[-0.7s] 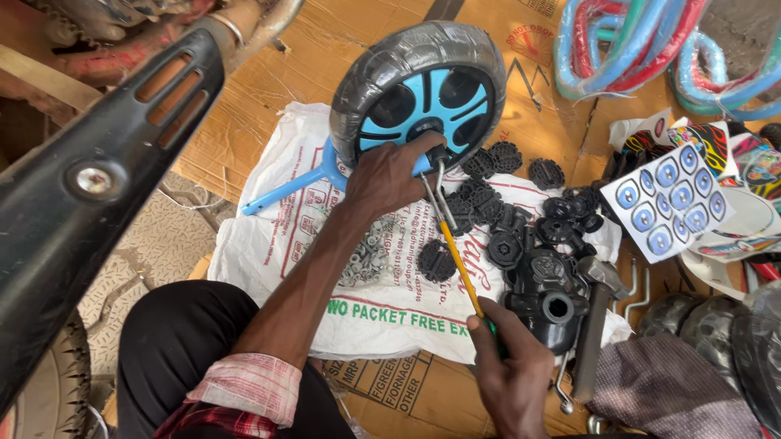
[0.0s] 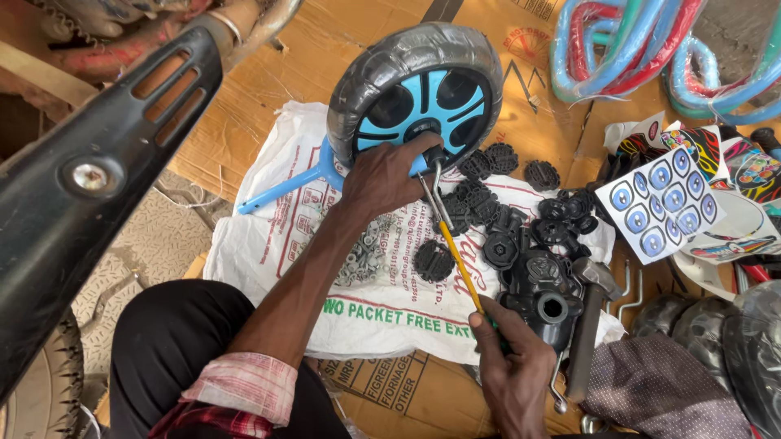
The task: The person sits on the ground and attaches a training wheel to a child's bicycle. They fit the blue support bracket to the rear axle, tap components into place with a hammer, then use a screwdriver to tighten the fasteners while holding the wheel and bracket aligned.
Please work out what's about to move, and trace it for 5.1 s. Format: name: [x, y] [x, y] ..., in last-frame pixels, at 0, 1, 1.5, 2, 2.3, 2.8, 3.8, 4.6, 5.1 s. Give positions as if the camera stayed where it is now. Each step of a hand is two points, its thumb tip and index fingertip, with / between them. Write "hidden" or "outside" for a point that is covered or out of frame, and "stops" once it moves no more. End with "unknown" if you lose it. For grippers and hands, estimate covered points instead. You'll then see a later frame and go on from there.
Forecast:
right hand: [474, 322]/[480, 304] [500, 309]/[475, 310] [481, 320]/[486, 302] [482, 321]/[480, 309] [483, 318]/[481, 306] [490, 322]/[489, 308] [476, 319]/[476, 308] [484, 310]/[478, 298] [471, 325]/[479, 303]

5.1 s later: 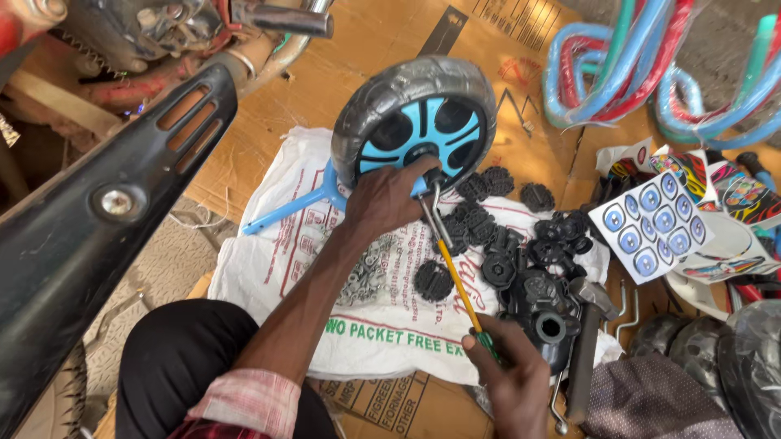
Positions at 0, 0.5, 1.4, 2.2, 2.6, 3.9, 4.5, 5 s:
right hand: [470, 345]/[479, 323] [502, 326]/[477, 321] [470, 344]/[477, 323] [483, 343]/[492, 323] [499, 327]/[480, 321] [497, 327]/[485, 316] [478, 333]/[482, 317] [478, 334]/[476, 326]

